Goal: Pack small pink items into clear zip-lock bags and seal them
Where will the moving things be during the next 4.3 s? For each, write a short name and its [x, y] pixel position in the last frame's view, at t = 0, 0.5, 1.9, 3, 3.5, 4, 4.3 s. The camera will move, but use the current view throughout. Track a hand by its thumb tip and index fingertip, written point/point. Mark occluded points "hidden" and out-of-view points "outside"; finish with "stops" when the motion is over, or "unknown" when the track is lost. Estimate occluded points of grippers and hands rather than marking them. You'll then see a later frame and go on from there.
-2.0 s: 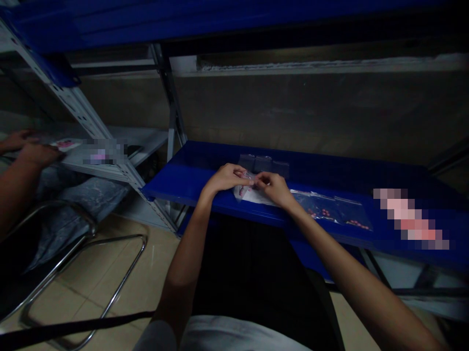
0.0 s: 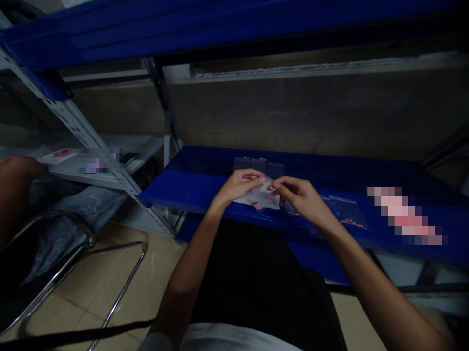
clear zip-lock bag: [260, 194] [271, 196] [281, 207] [300, 200] [322, 202] [323, 205] [321, 206]
left hand: [266, 183]/[265, 179] [273, 186]/[268, 188] [277, 199]/[277, 202] [295, 197]/[292, 186] [318, 200]/[315, 185] [312, 207]/[308, 201] [312, 208]/[307, 203]
right hand: [271, 185]/[269, 189] [286, 189]/[285, 193] [284, 200]/[285, 206] [308, 201]/[309, 191] [331, 203]/[331, 197] unknown

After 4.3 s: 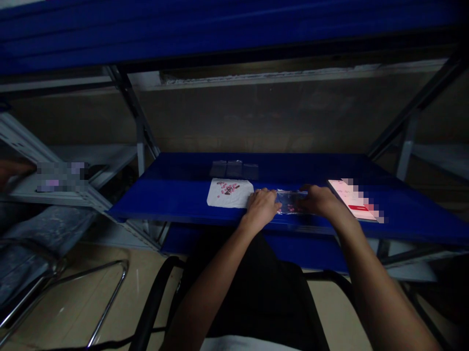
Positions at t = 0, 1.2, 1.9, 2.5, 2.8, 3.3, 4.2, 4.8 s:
clear zip-lock bag: hidden [244, 170] [249, 181] [248, 185] [245, 186] [239, 188] [226, 182] [219, 186]
left hand: [281, 205]/[278, 200] [239, 169]/[237, 171] [248, 187]/[242, 172] [237, 195]/[243, 183] [235, 187]/[238, 178] [227, 181]/[227, 174] [232, 187]/[227, 174] [224, 186]/[224, 179]

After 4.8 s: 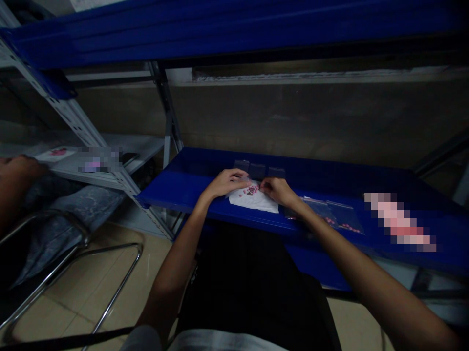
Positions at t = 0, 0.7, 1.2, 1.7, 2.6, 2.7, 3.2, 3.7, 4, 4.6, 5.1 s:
right hand: [263, 188]/[261, 189] [256, 179]/[255, 178] [252, 177]/[252, 181] [265, 184]/[258, 183] [257, 177]/[258, 179] [254, 177]/[254, 179] [262, 180]/[258, 181] [261, 189]/[256, 190] [264, 185]/[260, 187] [255, 176]/[253, 179] [260, 192]/[255, 193]

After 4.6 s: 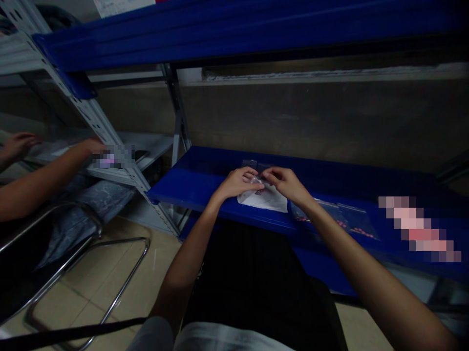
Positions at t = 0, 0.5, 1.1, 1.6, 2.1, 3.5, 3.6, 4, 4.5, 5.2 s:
left hand: [263, 189]/[258, 177] [261, 188]/[257, 176] [261, 188]/[256, 177] [265, 190]/[260, 178] [266, 190]/[261, 178] [264, 190]/[260, 179] [265, 190]/[261, 180] [265, 189]/[261, 179] [262, 187]/[258, 177] [271, 194]/[268, 184]
right hand: [263, 176]/[261, 179] [268, 191]/[263, 193] [269, 189]/[265, 190] [262, 178]/[262, 180] [265, 175]/[263, 178] [267, 176]/[266, 178] [263, 176]/[263, 178] [263, 174]/[263, 179] [264, 191]/[262, 193] [272, 180]/[271, 182]

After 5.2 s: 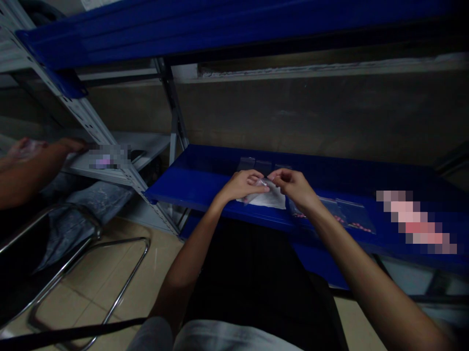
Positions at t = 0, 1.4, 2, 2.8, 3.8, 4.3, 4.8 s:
clear zip-lock bag: [256, 189] [274, 195] [279, 194] [282, 200] [353, 189] [375, 207] [367, 216]
left hand: [269, 192]/[265, 181] [277, 183]/[275, 179] [282, 185]/[278, 176] [283, 187]/[282, 189] [341, 190]/[344, 190] [365, 211]/[359, 194] [369, 206]/[356, 203]
right hand: [269, 178]/[268, 180] [289, 189]/[291, 182] [291, 186]/[292, 182] [287, 190]/[286, 192] [365, 175]/[363, 174] unknown

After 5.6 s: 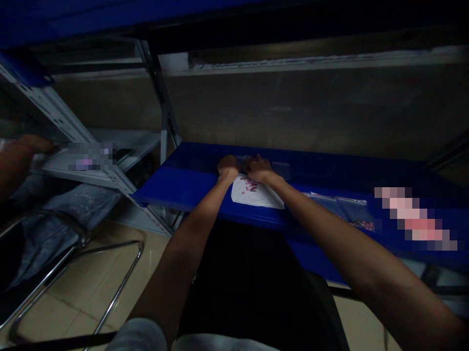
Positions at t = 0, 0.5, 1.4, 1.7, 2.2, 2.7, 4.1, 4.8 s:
clear zip-lock bag: [243, 164] [249, 157] [249, 175] [248, 178] [245, 178] [235, 184] [239, 181] [239, 183]
left hand: [240, 167]/[238, 165] [243, 159]/[245, 154] [257, 186]/[250, 161] [257, 184]/[252, 165] [255, 183]/[249, 170] [241, 190]/[242, 177] [245, 186]/[243, 173] [244, 190]/[243, 178]
right hand: [245, 167]/[244, 167] [252, 152]/[256, 142] [247, 175]/[256, 180] [248, 174]/[256, 182] [254, 173]/[255, 177] [254, 190]/[252, 191] [252, 175]/[247, 175] [249, 178]/[247, 180]

